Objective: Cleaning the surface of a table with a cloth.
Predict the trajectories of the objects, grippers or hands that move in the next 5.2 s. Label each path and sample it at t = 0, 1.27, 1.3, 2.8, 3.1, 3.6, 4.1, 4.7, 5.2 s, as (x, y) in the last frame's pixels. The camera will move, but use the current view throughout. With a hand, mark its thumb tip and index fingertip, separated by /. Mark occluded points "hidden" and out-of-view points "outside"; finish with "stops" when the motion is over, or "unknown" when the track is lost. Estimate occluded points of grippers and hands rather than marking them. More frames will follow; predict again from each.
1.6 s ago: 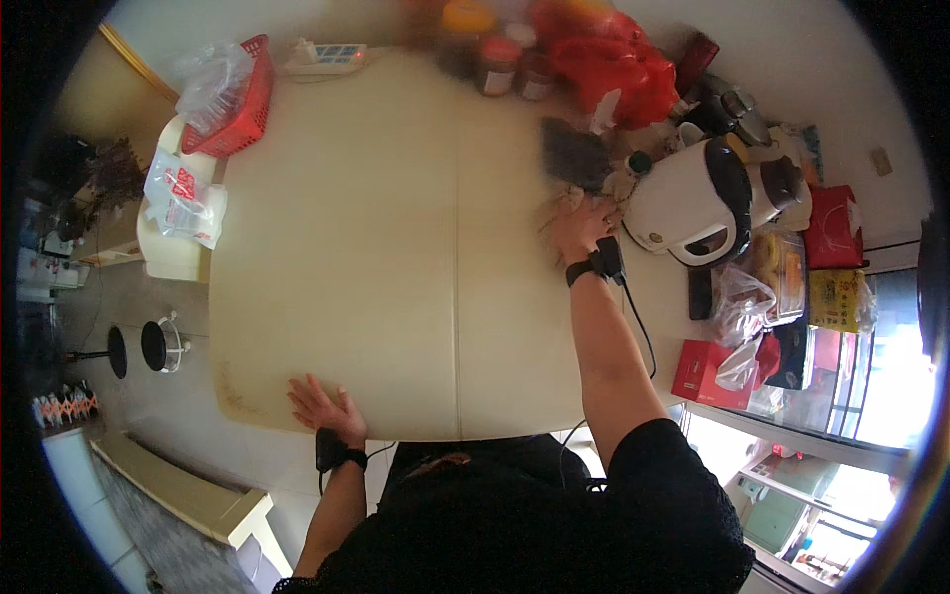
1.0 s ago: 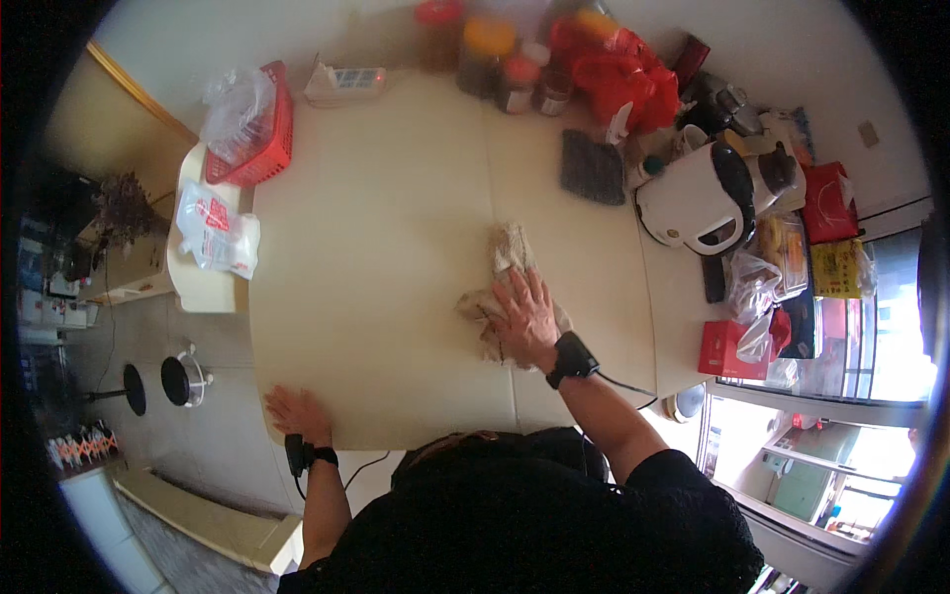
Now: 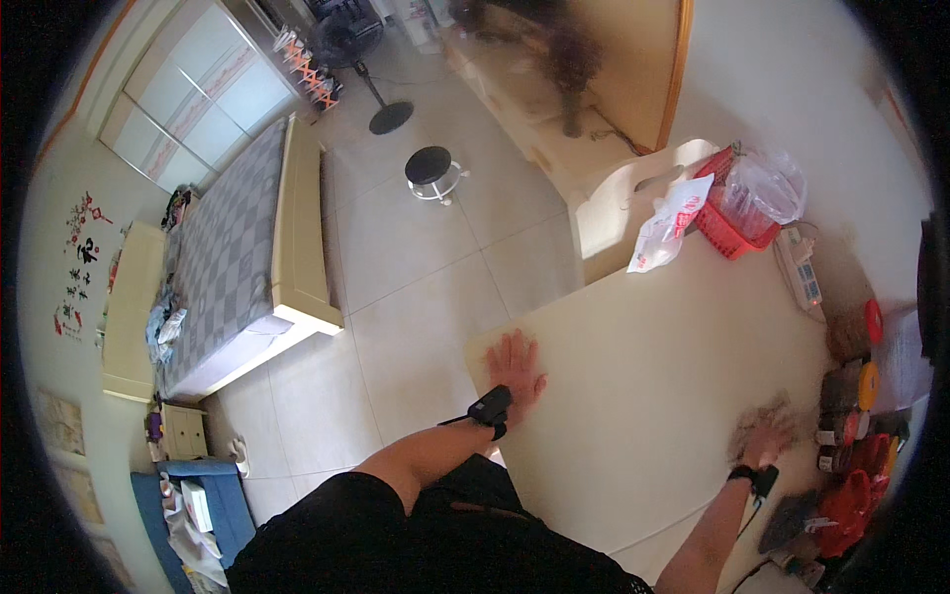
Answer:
beige striped cleaning cloth: (762, 431) (716, 532) (717, 520) (770, 388) (786, 366) (732, 302) (613, 346) (556, 313) (663, 532)
left hand: (534, 378)/(523, 341) (534, 378)/(520, 344) (535, 377)/(521, 343) (498, 377)/(494, 340) unknown
right hand: (763, 416)/(776, 404) (714, 527)/(731, 525) (720, 512)/(734, 511) (766, 386)/(789, 373) (784, 347)/(803, 346) (727, 281)/(745, 265) (594, 354)/(607, 324) (549, 330)/(559, 302) (674, 518)/(691, 521)

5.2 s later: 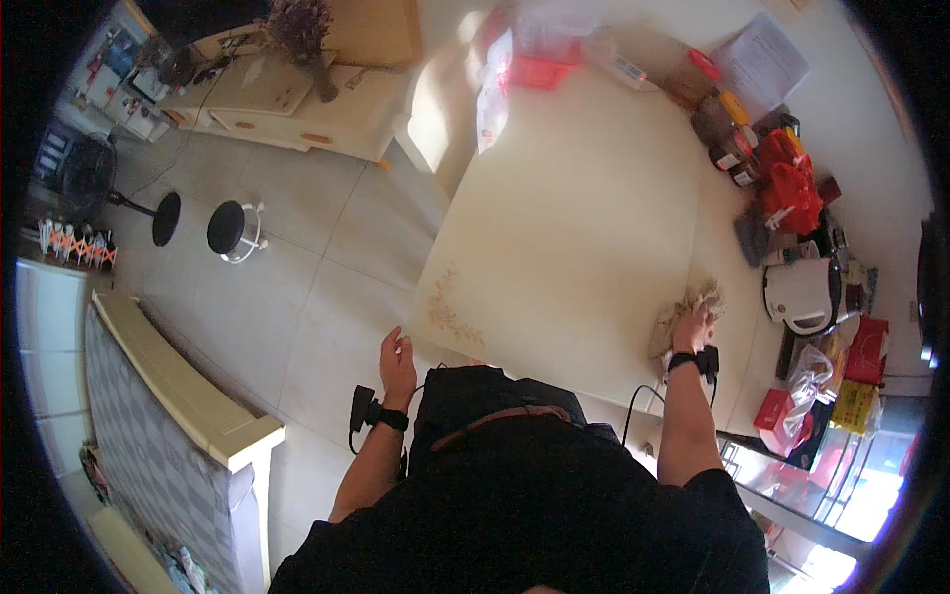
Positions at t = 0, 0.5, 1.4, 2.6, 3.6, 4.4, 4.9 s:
beige striped cleaning cloth: (684, 322) (434, 306) (670, 320) (648, 337) (677, 319) (674, 346) (674, 346)
white wooden chair: hidden hidden outside outside (600, 552) (555, 514) (569, 519)
left hand: (407, 339)/(398, 328) (380, 309)/(395, 309) (398, 278)/(400, 283) (628, 367)/(646, 338) (683, 328)/(701, 315) (671, 366)/(690, 341) (563, 312)/(578, 289)
right hand: (683, 306)/(696, 298) (429, 324)/(415, 294) (664, 320)/(678, 312) (665, 356)/(683, 344) (569, 509)/(563, 502) (493, 484)/(490, 491) (501, 504)/(483, 500)

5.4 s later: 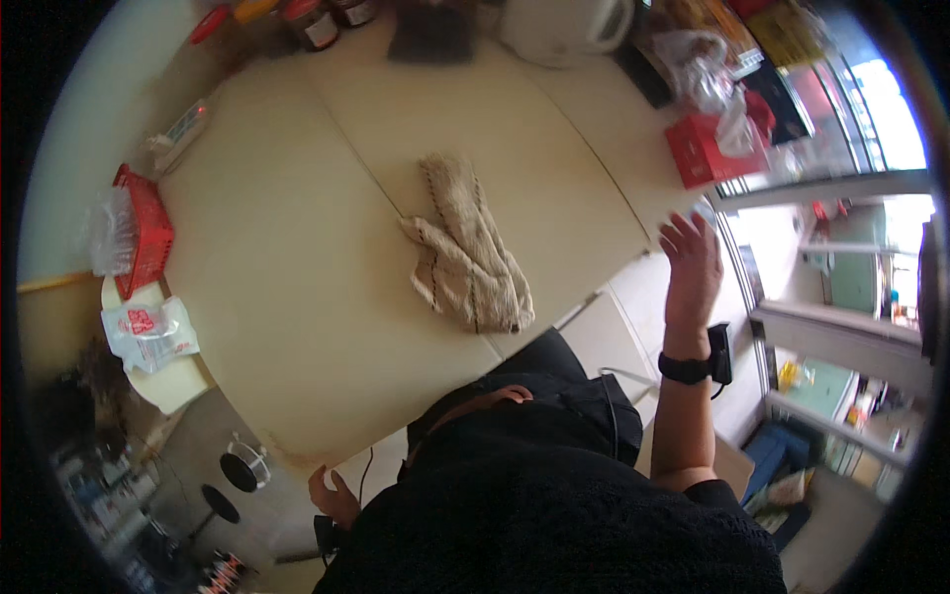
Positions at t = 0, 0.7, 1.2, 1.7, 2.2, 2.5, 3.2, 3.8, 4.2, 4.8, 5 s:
beige striped cleaning cloth: (468, 252) (491, 230) (465, 174) (369, 87) (408, 252) (503, 149) (280, 249) (378, 103) (358, 156) (477, 64) (485, 86)
left hand: (333, 473)/(322, 467) (352, 462)/(331, 468) (341, 393)/(312, 395) (356, 400)/(324, 404) (337, 386)/(309, 392) (338, 394)/(309, 398) (356, 398)/(321, 403) (354, 397)/(321, 400) (351, 404)/(321, 407) (395, 352)/(352, 331) (422, 346)/(378, 318)
right hand: (705, 231)/(687, 214) (485, 237)/(453, 206) (442, 178)/(423, 149) (331, 86)/(342, 44) (406, 278)/(374, 261) (483, 152)/(467, 112) (265, 275)/(244, 270) (349, 107)/(336, 79) (345, 160)/(323, 145) (461, 69)/(445, 51) (471, 89)/(461, 65)

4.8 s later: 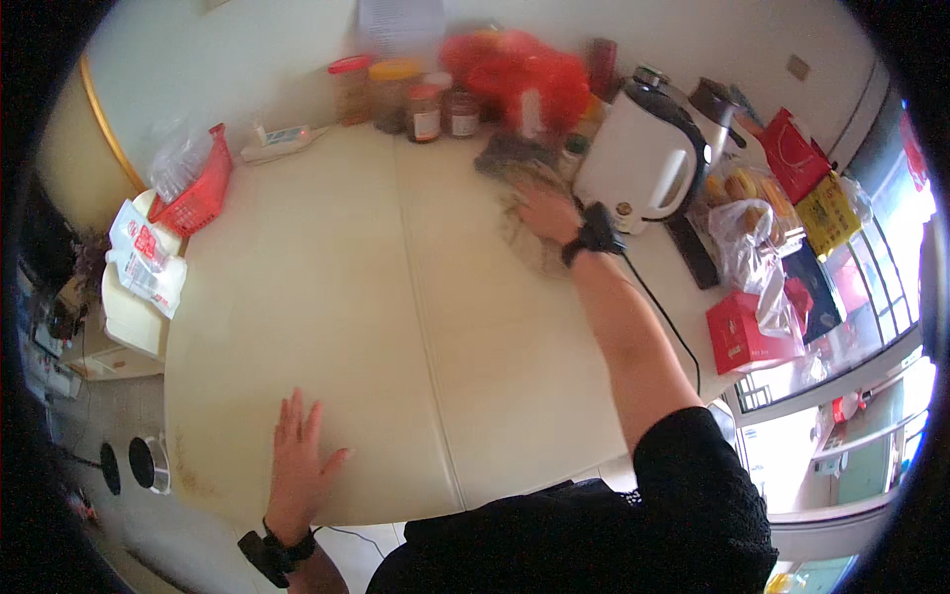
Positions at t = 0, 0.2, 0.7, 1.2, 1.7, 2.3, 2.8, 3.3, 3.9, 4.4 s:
beige striped cleaning cloth: (536, 217) (537, 239) (641, 281) (659, 335) (493, 339) (451, 200) (419, 332) (326, 294) (284, 254) (318, 389)
left hand: (341, 452)/(309, 406) (373, 462)/(342, 410) unknown
right hand: (520, 216)/(512, 194) (523, 235)/(521, 210) (629, 261)/(638, 238) (648, 316)/(649, 288) (476, 336)/(458, 289) (427, 185)/(442, 159) (391, 344)/(381, 289) (306, 300)/(289, 271) (260, 254)/(266, 222) (297, 417)/(262, 384)

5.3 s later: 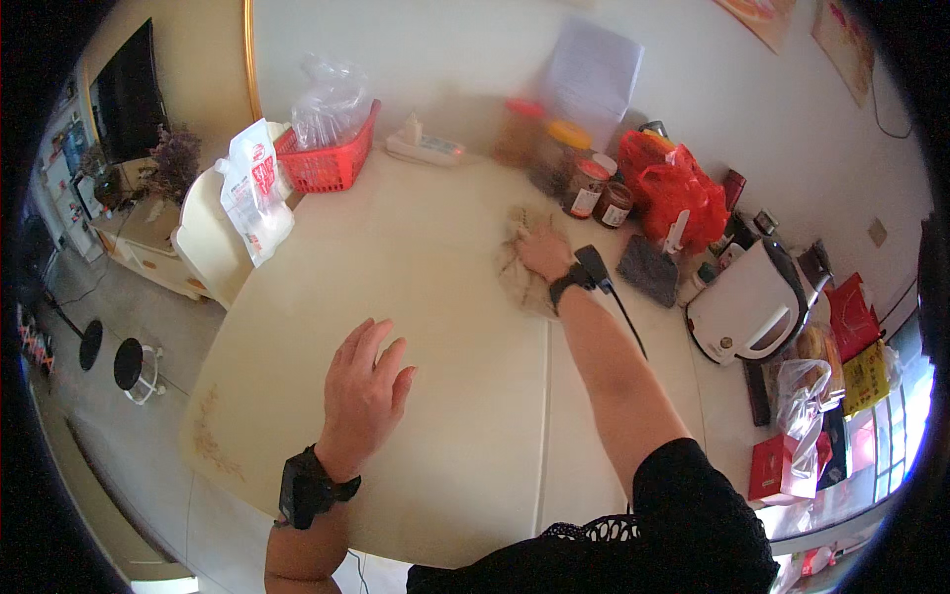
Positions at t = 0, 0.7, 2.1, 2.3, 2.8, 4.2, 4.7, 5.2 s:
beige striped cleaning cloth: (531, 261) (433, 418) (410, 273) (470, 298) (460, 458) (366, 341) (357, 230) (515, 236)
left hand: (407, 371)/(398, 343) (476, 408)/(452, 353) (406, 265)/(411, 254) (490, 295)/(492, 276) (484, 476)/(494, 444) (375, 335)/(381, 311) (367, 218)/(365, 209) (536, 235)/(536, 227)
right hand: (520, 240)/(533, 226) (440, 416)/(426, 366) (607, 491)/(608, 471) (609, 481)/(610, 462) (646, 425)/(642, 416) (626, 438)/(625, 434) (647, 440)/(642, 434) (638, 457)/(637, 446)

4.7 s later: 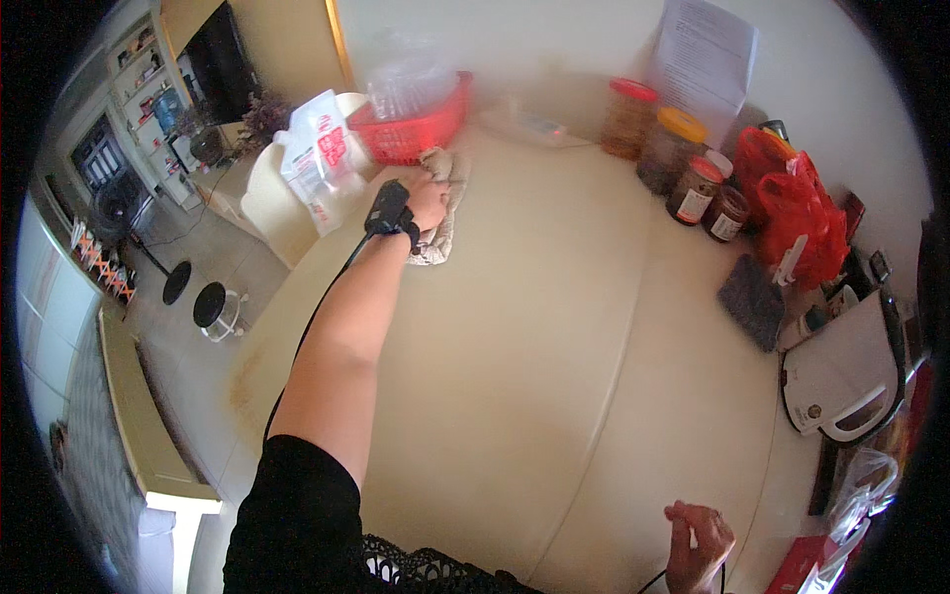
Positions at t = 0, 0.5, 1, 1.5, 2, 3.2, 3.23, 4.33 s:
beige striped cleaning cloth: (432, 208) (604, 234) (646, 407) (649, 429) (700, 319) (409, 481) (386, 456) (662, 428)
left hand: (443, 197)/(443, 187) (627, 236)/(629, 227) (649, 432)/(670, 416) (656, 450)/(681, 433) (715, 324)/(722, 315) (421, 493)/(437, 467) (401, 463)/(413, 433) (684, 441)/(694, 429)
right hand: (683, 515)/(681, 507) (663, 534)/(666, 523) (748, 497)/(753, 488) (755, 485)/(756, 476) (734, 495)/(741, 487) outside outside (738, 585)/(756, 571)

